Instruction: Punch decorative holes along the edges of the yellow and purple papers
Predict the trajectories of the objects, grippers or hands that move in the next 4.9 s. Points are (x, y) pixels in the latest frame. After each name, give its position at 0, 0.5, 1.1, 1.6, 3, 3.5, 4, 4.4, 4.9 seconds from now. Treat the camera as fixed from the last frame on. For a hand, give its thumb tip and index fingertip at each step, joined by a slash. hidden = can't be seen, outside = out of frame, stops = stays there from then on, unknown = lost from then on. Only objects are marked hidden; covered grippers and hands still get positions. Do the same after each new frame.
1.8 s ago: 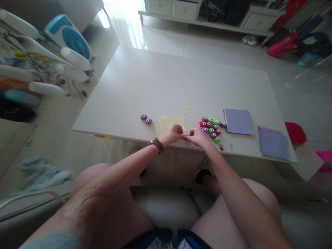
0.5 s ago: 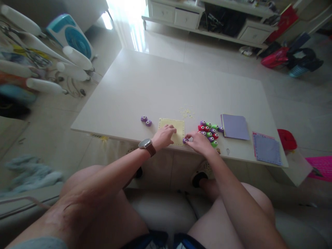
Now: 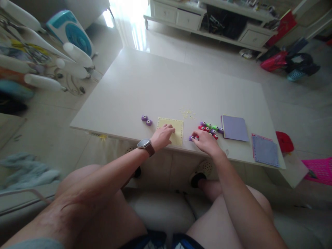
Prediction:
purple craft punch: (192, 138) (193, 141) (194, 142) (193, 139) (148, 122) stops
red craft punch: (200, 133) (200, 133) (200, 133) hidden (198, 135) (193, 139) (191, 141) stops
left hand: (171, 142)/(174, 134) (170, 142)/(173, 134) (170, 142)/(173, 134) (175, 142)/(179, 134) (174, 147)/(179, 141) unknown
right hand: (193, 139)/(193, 139) (194, 145)/(187, 142) (198, 135)/(194, 130) (194, 140)/(190, 137) (200, 137)/(197, 135) (195, 141)/(191, 141) (193, 141)/(190, 142) stops

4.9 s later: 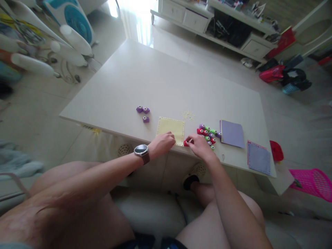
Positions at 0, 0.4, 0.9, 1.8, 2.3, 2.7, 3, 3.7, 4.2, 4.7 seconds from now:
yellow paper with punched edges: (171, 129) (171, 130) (171, 130) (171, 129) (171, 130) (171, 129) (171, 128) (170, 129) (174, 133) (175, 134)

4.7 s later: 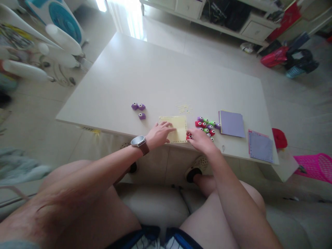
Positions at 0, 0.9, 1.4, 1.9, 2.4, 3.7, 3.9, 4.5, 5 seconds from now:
yellow paper with punched edges: (173, 129) (173, 129) (169, 128) (167, 124) (166, 123) (165, 124) (166, 125) (167, 125) (179, 122)
left hand: (169, 141)/(176, 131) (170, 141)/(176, 133) (176, 143)/(183, 131) (178, 132)/(180, 135) (179, 133)/(177, 135) (170, 142)/(176, 134) (167, 141)/(176, 133) (163, 137)/(166, 140) (170, 133)/(171, 137)
right hand: (190, 138)/(187, 137) (191, 137)/(190, 136) (187, 138)/(185, 136) (182, 134)/(183, 132) (181, 133)/(181, 131) (190, 137)/(185, 136) (188, 137)/(185, 136) (185, 133)/(184, 133) (185, 121)/(186, 128)

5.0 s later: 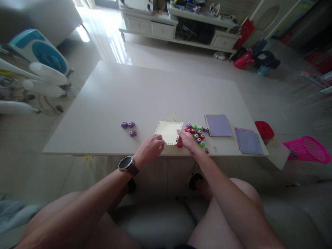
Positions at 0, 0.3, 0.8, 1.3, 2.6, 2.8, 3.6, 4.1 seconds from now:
yellow paper with punched edges: (169, 133) (169, 132) (166, 126) (163, 123) (161, 122) (161, 123) (154, 139) (155, 151)
left hand: (162, 145)/(164, 148) (164, 141)/(164, 134) (159, 131)/(158, 128) (159, 129)/(156, 126) (157, 128)/(155, 124) (157, 128)/(155, 125) (168, 142)/(173, 143) (170, 144)/(171, 145)
right hand: (174, 131)/(176, 137) (173, 135)/(176, 137) (177, 132)/(178, 131) (176, 132)/(181, 131) (178, 134)/(181, 130) (178, 133)/(181, 130) (171, 143)/(173, 136) (171, 143)/(173, 136)

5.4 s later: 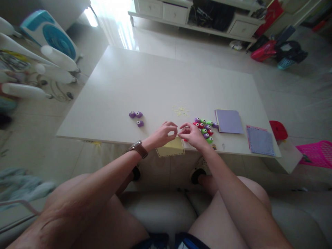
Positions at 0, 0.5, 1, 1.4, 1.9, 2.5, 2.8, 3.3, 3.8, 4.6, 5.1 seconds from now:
yellow paper with punched edges: (170, 147) (171, 146) (171, 145) (166, 146) (167, 142) (194, 116) (197, 114) (214, 112) (239, 127) (265, 142) (271, 143)
left hand: (177, 135)/(176, 138) (175, 133)/(176, 135) (174, 135)/(175, 137) (172, 136)/(173, 138) (173, 127)/(174, 125) (176, 123)/(173, 118) (179, 121)/(174, 117) (170, 132)/(171, 123) (172, 135)/(173, 131) (170, 136)/(172, 132) (171, 138)/(173, 134)
right hand: (178, 135)/(180, 129) (181, 133)/(183, 128) (183, 124)/(184, 123) (186, 111)/(187, 110) (180, 136)/(182, 137) (209, 119)/(212, 119) (205, 121)/(208, 122) (223, 122)/(225, 124) unknown

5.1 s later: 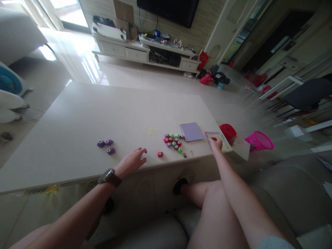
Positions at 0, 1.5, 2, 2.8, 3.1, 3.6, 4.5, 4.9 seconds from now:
plain purple paper sheet: (192, 131) (192, 131) (192, 131) (192, 131) (192, 132) (191, 131) (183, 124) (163, 127)
right hand: (209, 140)/(210, 139) (172, 145)/(170, 144) (186, 140)/(185, 138) (192, 139)/(190, 139) (193, 140)/(191, 140) (195, 133)/(194, 134) (188, 128)/(189, 131) (175, 125)/(177, 126)

